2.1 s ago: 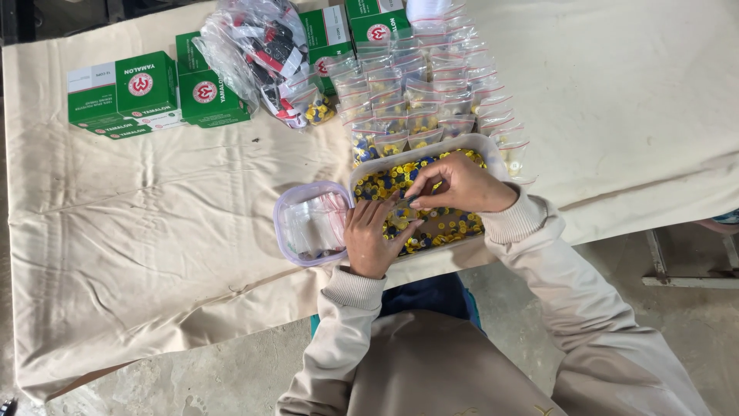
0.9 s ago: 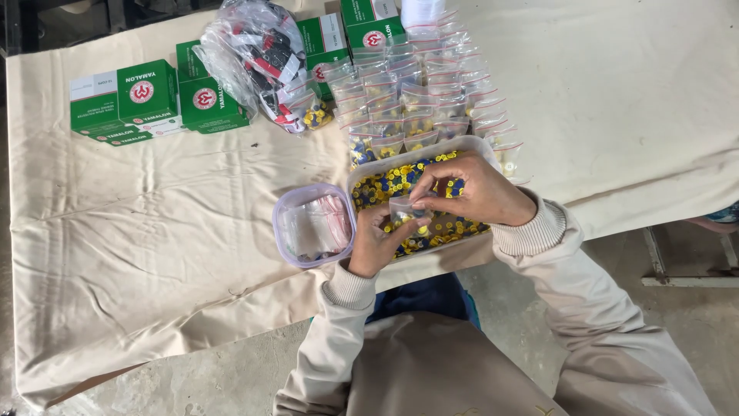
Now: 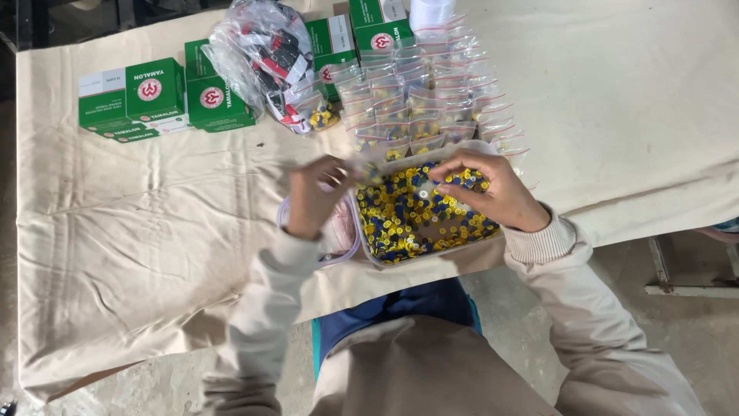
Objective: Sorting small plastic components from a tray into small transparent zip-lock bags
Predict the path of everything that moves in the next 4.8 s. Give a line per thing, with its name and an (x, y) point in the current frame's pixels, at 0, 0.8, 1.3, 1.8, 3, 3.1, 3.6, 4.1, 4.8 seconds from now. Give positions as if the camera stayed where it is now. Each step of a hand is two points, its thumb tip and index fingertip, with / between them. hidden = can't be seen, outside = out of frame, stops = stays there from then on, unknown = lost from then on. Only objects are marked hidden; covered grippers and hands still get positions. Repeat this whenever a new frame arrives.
small clear zip-lock bag: (365, 169) (316, 111) stops
small clear zip-lock bag: hidden hidden hidden hidden (394, 208) (403, 204) (374, 215) (380, 202) (395, 215)
left hand: (354, 176)/(350, 169) (308, 125)/(309, 117) (303, 133)/(298, 124) (330, 232)/(323, 226) (393, 222)/(388, 227) (390, 221)/(388, 227) (381, 227)/(381, 232) (366, 217)/(364, 203) (416, 233)/(403, 201)
right hand: (438, 187)/(430, 175) (447, 211)/(440, 201) (444, 212)/(437, 203) (438, 217)/(430, 206) (397, 229)/(393, 230) (394, 228)/(390, 230) (404, 215)/(404, 210) (406, 214)/(403, 209) (401, 224)/(406, 214)

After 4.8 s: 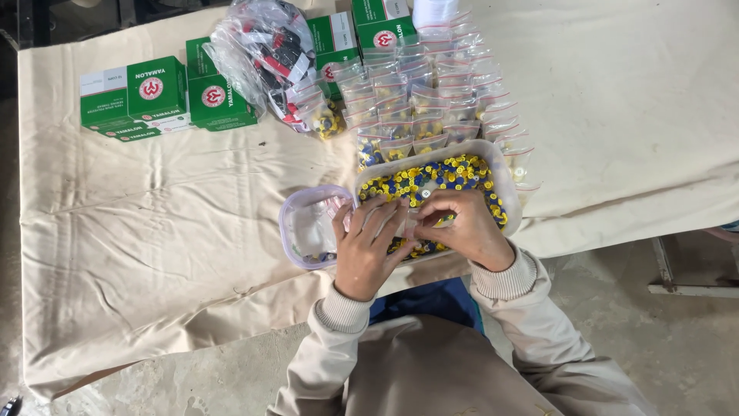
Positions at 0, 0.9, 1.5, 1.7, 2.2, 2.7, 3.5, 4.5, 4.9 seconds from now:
small clear zip-lock bag: (400, 220) (351, 208) (369, 205) (377, 206) (401, 210) (404, 213) (404, 213) (399, 209) (392, 203)
left hand: (420, 238)/(408, 206) (373, 210)/(337, 182) (388, 210)/(359, 186) (399, 209)/(372, 183) (418, 210)/(404, 191) (417, 210)/(405, 193) (422, 210)/(407, 190) (417, 211)/(399, 195) (409, 207)/(387, 184)
right hand: (406, 230)/(411, 219) (393, 257)/(381, 223) (386, 254)/(385, 243) (401, 238)/(397, 223) (425, 196)/(421, 181) (424, 205)/(419, 196) (423, 205)/(418, 193) (410, 194)/(405, 196) (415, 180)/(409, 181)

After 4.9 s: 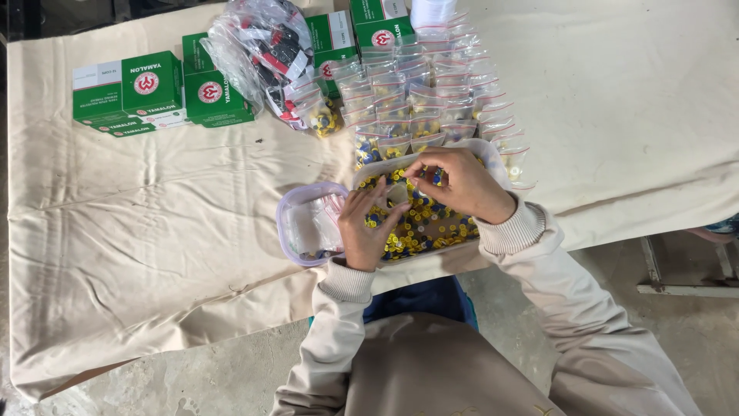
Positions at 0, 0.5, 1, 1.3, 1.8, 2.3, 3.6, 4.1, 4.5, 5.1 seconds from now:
small clear zip-lock bag: (390, 200) (369, 189) (365, 190) (377, 195) (397, 210) (397, 210) (369, 198) (367, 197) (380, 200) (397, 212)
left hand: (407, 204)/(385, 182) (386, 195)/(359, 170) (384, 196)/(355, 170) (395, 202)/(369, 177) (416, 213)/(396, 193) (412, 210)/(398, 198) (386, 206)/(362, 186) (384, 202)/(359, 183) (393, 205)/(373, 183) (417, 213)/(398, 195)
right hand: (413, 177)/(407, 178) (383, 258)/(383, 239) (385, 253)/(385, 253) (403, 238)/(399, 239) (415, 195)/(410, 197) (414, 200)/(395, 178) (396, 205)/(398, 184) (384, 254)/(376, 237) (398, 247)/(396, 244) (420, 198)/(410, 193)

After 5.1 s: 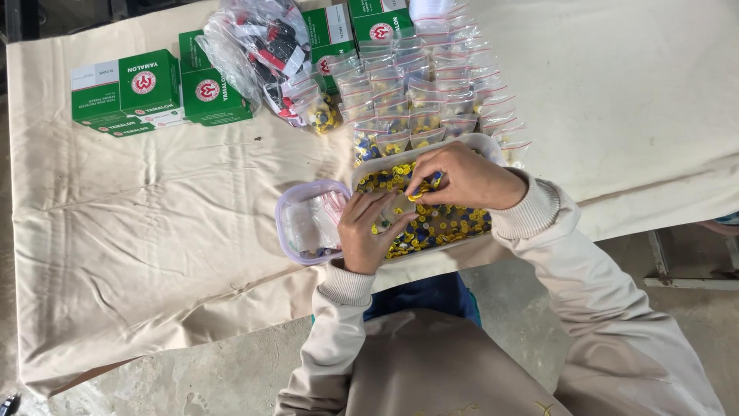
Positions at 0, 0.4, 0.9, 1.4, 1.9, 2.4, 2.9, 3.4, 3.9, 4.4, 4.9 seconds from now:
small clear zip-lock bag: (395, 211) (391, 216) (390, 216) (391, 215) (387, 202) (384, 200) (387, 204) (397, 213) stops
left hand: (414, 211)/(395, 194) (409, 210)/(396, 194) (412, 211)/(398, 195) (410, 210)/(398, 196) (403, 205)/(383, 186) (399, 204)/(376, 182) (402, 208)/(378, 184) (415, 214)/(393, 189) (411, 212)/(394, 189) (410, 213)/(391, 190) (421, 211)/(386, 167)
right hand: (418, 197)/(407, 192) (414, 203)/(404, 200) (410, 203)/(405, 197) (406, 206)/(396, 196) (420, 189)/(418, 186) (401, 253)/(403, 235) (419, 228)/(415, 224) (409, 190)/(405, 183) (413, 203)/(403, 196) (401, 196)/(395, 198) (403, 218)/(401, 214)

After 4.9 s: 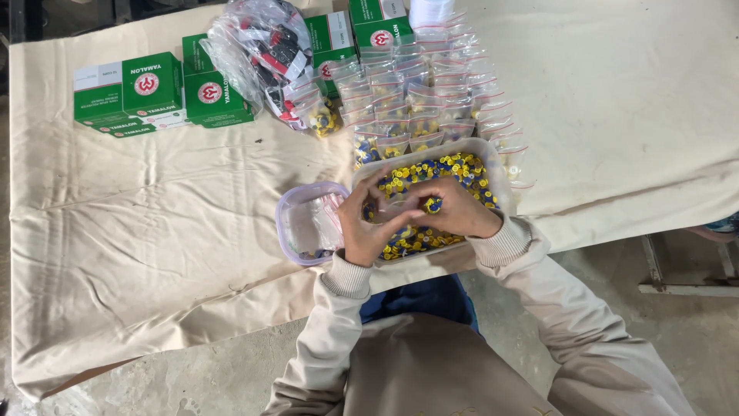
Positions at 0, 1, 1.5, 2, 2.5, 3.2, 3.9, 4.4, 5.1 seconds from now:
small clear zip-lock bag: (391, 210) (324, 130) (320, 125) stops
small clear zip-lock bag: hidden hidden hidden hidden hidden (382, 233) (385, 218) (378, 213) (385, 208)
left hand: (419, 211)/(385, 166) (314, 133)/(314, 130) (306, 131)/(302, 119) (325, 200)/(325, 188) (317, 218)/(317, 219) (389, 231)/(376, 229) (399, 228)/(387, 240) (396, 229)/(399, 221) (349, 215)/(346, 205)
right hand: (401, 217)/(399, 213) (428, 195)/(423, 193) (428, 200)/(421, 199) (433, 199)/(425, 196) (440, 194)/(433, 191) (403, 233)/(396, 234) (408, 214)/(404, 209) (407, 213)/(402, 211) (410, 216)/(415, 217)

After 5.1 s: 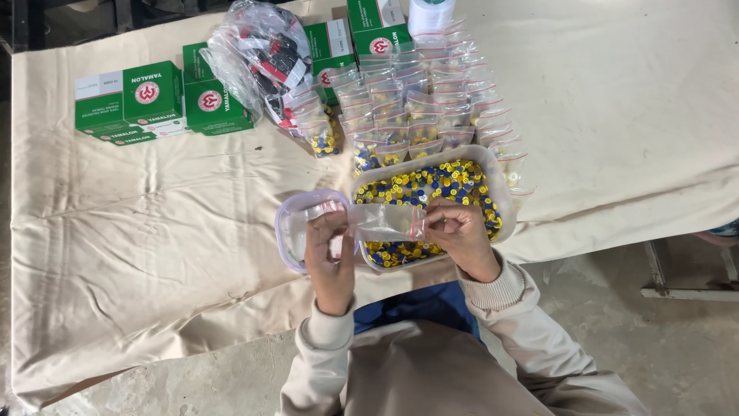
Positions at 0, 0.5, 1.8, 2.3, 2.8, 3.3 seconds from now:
small clear zip-lock bag: (386, 222) (397, 231) (381, 222) (395, 222) (399, 224) (402, 223)
left hand: (349, 228)/(346, 219) (405, 236)/(403, 220) (401, 230)/(374, 200) (415, 228)/(389, 203) (419, 222)/(398, 201) (423, 222)/(400, 198)
right hand: (411, 230)/(416, 231) (404, 235)/(402, 227) (386, 261)/(385, 235) (422, 220)/(420, 208) (418, 215)/(411, 205) (415, 219)/(416, 205)

